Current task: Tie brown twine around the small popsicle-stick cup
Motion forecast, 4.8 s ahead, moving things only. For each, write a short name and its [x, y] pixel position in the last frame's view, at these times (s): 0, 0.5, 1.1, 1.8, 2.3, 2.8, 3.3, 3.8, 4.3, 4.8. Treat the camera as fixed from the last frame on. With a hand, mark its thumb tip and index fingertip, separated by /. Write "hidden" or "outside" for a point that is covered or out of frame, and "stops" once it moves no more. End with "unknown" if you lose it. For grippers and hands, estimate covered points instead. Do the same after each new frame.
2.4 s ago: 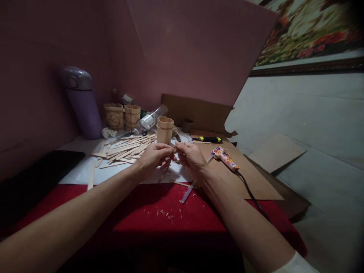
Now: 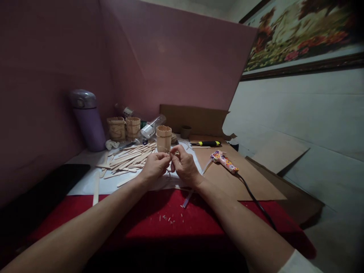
left hand: [175, 156]/[173, 163] [171, 156]/[167, 162] [170, 153]/[166, 159] [168, 153]/[166, 157] [172, 160]/[170, 162] [175, 158]/[171, 160] [177, 160]/[173, 162] [174, 160]/[171, 162] [174, 156]/[166, 161] [171, 154]/[165, 159]

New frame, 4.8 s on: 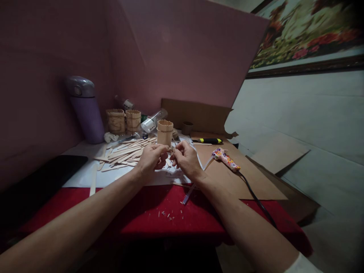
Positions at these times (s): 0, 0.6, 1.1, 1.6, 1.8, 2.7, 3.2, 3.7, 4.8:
right hand: [174, 149]/[176, 151] [170, 157]/[172, 154] [172, 156]/[170, 156] [176, 150]/[174, 154] [176, 150]/[174, 154] [173, 147]/[171, 148] [175, 151]/[171, 150] [171, 153]/[172, 154] [169, 149]/[169, 154]

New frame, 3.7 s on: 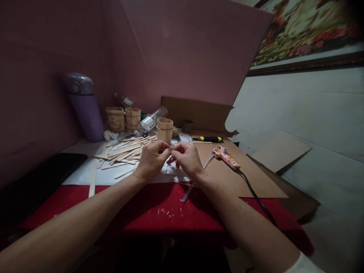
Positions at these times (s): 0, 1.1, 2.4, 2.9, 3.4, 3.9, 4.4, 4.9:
right hand: [170, 151]/[171, 152] [168, 147]/[169, 152] [173, 149]/[174, 153] [172, 146]/[173, 151] [173, 148]/[171, 150] [173, 147]/[171, 150] [170, 144]/[172, 149] [171, 141]/[169, 147]

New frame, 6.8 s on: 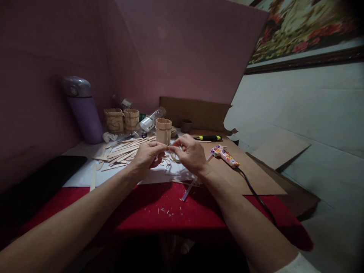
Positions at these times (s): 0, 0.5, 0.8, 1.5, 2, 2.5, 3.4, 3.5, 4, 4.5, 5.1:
right hand: [172, 145]/[173, 148] [170, 154]/[168, 159] [172, 149]/[171, 155] [170, 151]/[172, 157] [171, 145]/[173, 152] [175, 141]/[173, 148] [173, 149]/[172, 153] [172, 149]/[171, 153] [172, 148]/[174, 150] [169, 147]/[172, 148] [169, 158]/[170, 159]

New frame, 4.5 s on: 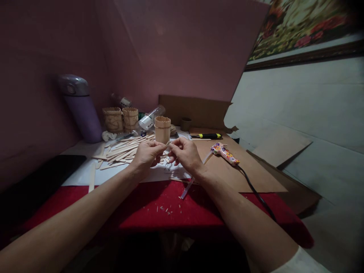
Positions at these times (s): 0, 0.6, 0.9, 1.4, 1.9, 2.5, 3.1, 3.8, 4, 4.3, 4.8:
piece of brown twine: [168, 146] [165, 146] [169, 148] [172, 151] [172, 151] [173, 151] [171, 152] [171, 153] [169, 155] [168, 153] [169, 152]
left hand: [170, 145]/[163, 150] [165, 146]/[160, 149] [169, 148]/[165, 150] [173, 149]/[169, 151] [172, 148]/[170, 150] [173, 147]/[166, 150] [174, 149]/[169, 151] [172, 154]/[168, 156] [169, 157]/[168, 159] [166, 159]/[168, 160] [172, 149]/[166, 154]
right hand: [168, 145]/[171, 146] [168, 156]/[169, 158] [172, 146]/[172, 151] [172, 141]/[173, 146] [173, 143]/[173, 146] [179, 137]/[177, 145] [172, 144]/[169, 149] [173, 147]/[170, 149] [173, 150]/[170, 151] [170, 148]/[173, 150] [171, 149]/[170, 153]

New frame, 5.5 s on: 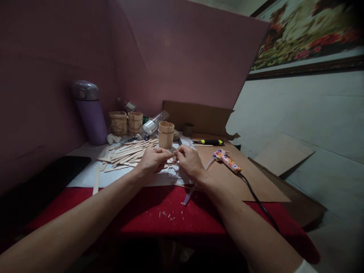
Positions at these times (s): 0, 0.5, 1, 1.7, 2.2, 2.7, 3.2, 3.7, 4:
piece of brown twine: [173, 155] [172, 154] [172, 156] [171, 151] [171, 148] [170, 147] [172, 147] [171, 150] [171, 152]

